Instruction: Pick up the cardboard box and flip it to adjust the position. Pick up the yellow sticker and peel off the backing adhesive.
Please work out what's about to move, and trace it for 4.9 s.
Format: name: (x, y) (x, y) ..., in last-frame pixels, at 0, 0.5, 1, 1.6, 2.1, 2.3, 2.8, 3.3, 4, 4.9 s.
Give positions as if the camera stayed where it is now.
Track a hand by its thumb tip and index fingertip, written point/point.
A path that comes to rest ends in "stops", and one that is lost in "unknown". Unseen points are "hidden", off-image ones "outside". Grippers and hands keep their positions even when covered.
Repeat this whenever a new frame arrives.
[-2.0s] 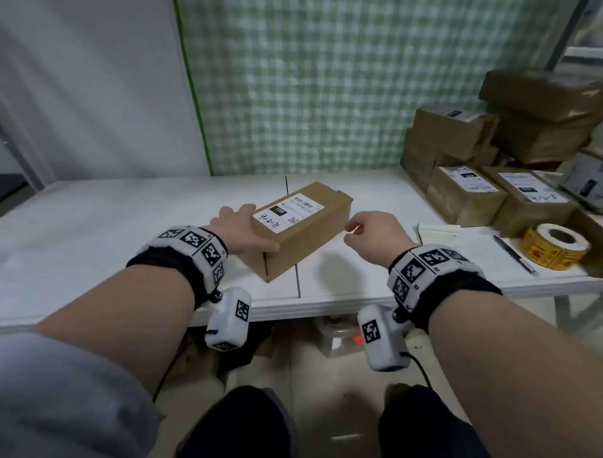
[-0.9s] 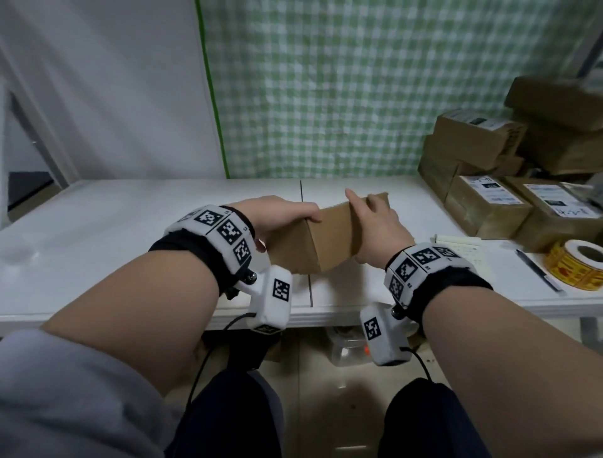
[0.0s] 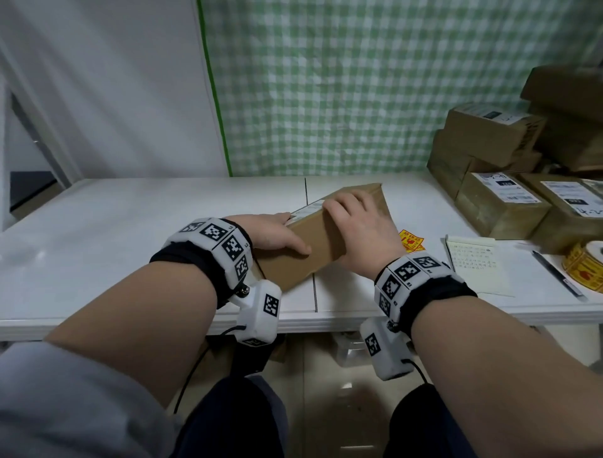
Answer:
long brown cardboard box with white label: (318, 236) (331, 230) (342, 219) (342, 219) (325, 241) (315, 247) stops
yellow and red sticker: (411, 242) (411, 242) (402, 235) (408, 235) (384, 244) (357, 252) (324, 234) (329, 232) (335, 235) (342, 252)
left hand: (313, 252)/(299, 233) (345, 243)/(309, 230) (336, 248)/(318, 211) (328, 255)/(322, 203) (324, 240)/(314, 222) (340, 240)/(338, 227) (321, 246)/(312, 210) (326, 241)/(320, 221) (328, 242)/(310, 216) (333, 245)/(335, 252)
right hand: (340, 250)/(327, 204) (372, 244)/(361, 203) (408, 245)/(410, 249) (418, 230)/(408, 226) (379, 229)/(380, 221) (352, 235)/(354, 223) (345, 240)/(343, 246) (341, 248)/(343, 247) (345, 244)/(347, 249) (341, 249)/(341, 257)

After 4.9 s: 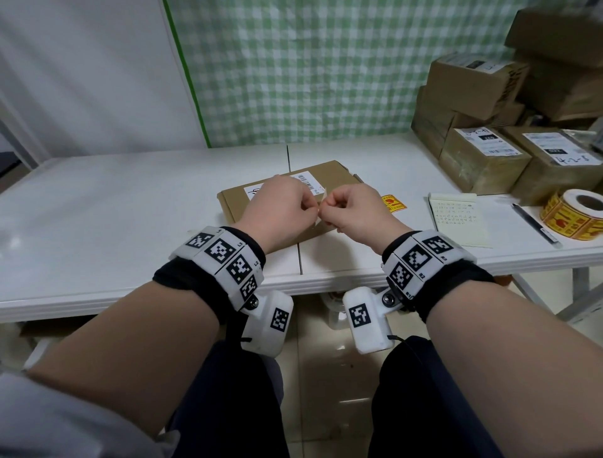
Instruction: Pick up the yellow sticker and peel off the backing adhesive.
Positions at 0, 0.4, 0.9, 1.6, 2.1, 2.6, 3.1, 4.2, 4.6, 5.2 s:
yellow and red sticker: (318, 208) (322, 210) (323, 213) (322, 212) (328, 208) (324, 201) (325, 208) (325, 187) (328, 209) (327, 208)
left hand: (313, 205)/(315, 213) (318, 205)/(320, 213) (314, 207)/(318, 213) (319, 197)/(320, 209) (319, 200)/(321, 207) (322, 185)/(328, 208) (324, 211)/(326, 217) (325, 194)/(326, 206) (323, 213)/(319, 222) (323, 215)/(333, 209)
right hand: (321, 209)/(322, 218) (320, 212)/(322, 217) (325, 211)/(329, 217) (320, 201)/(327, 211) (334, 201)/(337, 211) (321, 203)/(331, 212) (332, 213)/(340, 219) (330, 202)/(338, 212) (333, 215)/(348, 221) (322, 200)/(328, 206)

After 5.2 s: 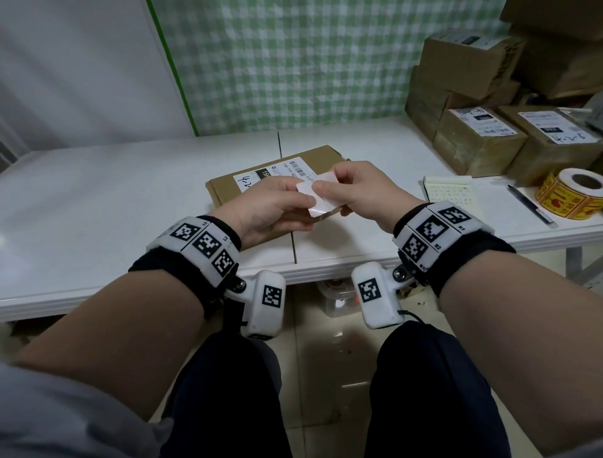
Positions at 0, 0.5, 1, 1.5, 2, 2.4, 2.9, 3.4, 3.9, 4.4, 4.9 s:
yellow and red sticker: (319, 194) (312, 199) (315, 196) (316, 189) (317, 182) (318, 188) (314, 206) (318, 197) (315, 211) (319, 195) (316, 190)
left hand: (316, 202)/(326, 195) (320, 202)/(325, 203) (318, 202)/(326, 192) (318, 192)/(321, 184) (314, 188)/(331, 180) (315, 197)/(329, 187) (311, 217)/(317, 205) (324, 194)/(322, 192) (308, 208)/(307, 207) (308, 191)/(305, 189) (317, 187)/(313, 186)
right hand: (314, 186)/(321, 192) (303, 190)/(309, 199) (316, 182)/(317, 193) (320, 175)/(327, 189) (318, 189)/(322, 191) (327, 186)/(338, 188) (311, 195)/(326, 202) (320, 179)/(317, 185) (303, 187)/(317, 194) (331, 174)/(341, 183) (311, 187)/(325, 186)

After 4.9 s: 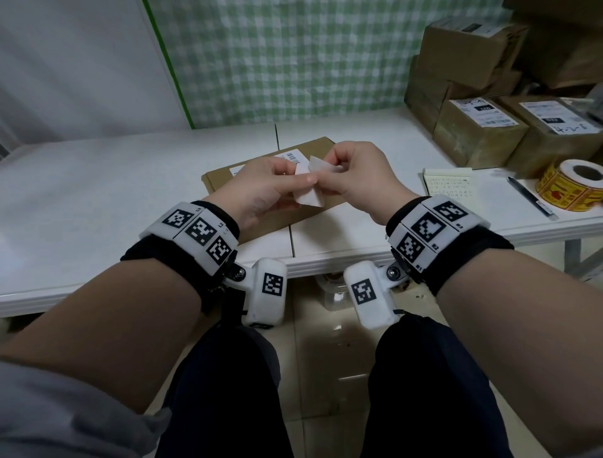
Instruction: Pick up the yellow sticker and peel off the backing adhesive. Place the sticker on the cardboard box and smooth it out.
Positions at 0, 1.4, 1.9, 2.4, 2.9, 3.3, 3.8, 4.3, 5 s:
long brown cardboard box with white label: (277, 182) (277, 182) (277, 182) (283, 182) (283, 183) (284, 182) (277, 203) (269, 195) (278, 186)
yellow and red sticker: (314, 182) (328, 192) (312, 205) (301, 209) (299, 206) (300, 203) (295, 194) (293, 185) hidden
left hand: (315, 179)/(311, 178) (324, 201)/(319, 193) (308, 191)/(305, 182) (292, 200)/(282, 176) (286, 197)/(283, 178) (288, 208)/(269, 161) (275, 188)/(262, 174) (265, 182)/(263, 177) (259, 161)/(249, 182)
right hand: (309, 179)/(323, 178) (335, 172)/(340, 187) (321, 204)/(326, 201) (310, 210)/(315, 209) (300, 190)/(316, 201) (298, 186)/(321, 196) (286, 126)/(297, 120) (308, 139)/(315, 124) (264, 167)/(266, 125)

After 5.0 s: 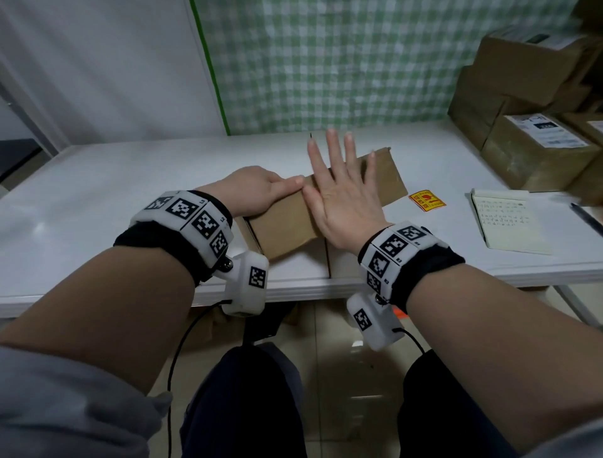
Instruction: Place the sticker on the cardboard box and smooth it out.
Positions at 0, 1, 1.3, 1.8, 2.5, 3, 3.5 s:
long brown cardboard box with white label: (320, 204) (321, 200) (322, 200) (321, 208) (314, 183) (335, 138) (323, 125)
yellow and red sticker: hidden (312, 188) (329, 179) (335, 197) (333, 199) (348, 136) (326, 111)
left hand: (303, 177)/(288, 197) (297, 171)/(273, 196) (297, 171)/(272, 196) (304, 196)/(301, 188) (303, 210)/(290, 150) (309, 144)/(287, 105) (293, 144)/(285, 100)
right hand: (307, 184)/(312, 140) (289, 227)/(315, 166) (298, 244)/(310, 180) (342, 234)/(364, 161) (366, 202)/(365, 151) (357, 163)/(360, 114) (359, 128)/(357, 108)

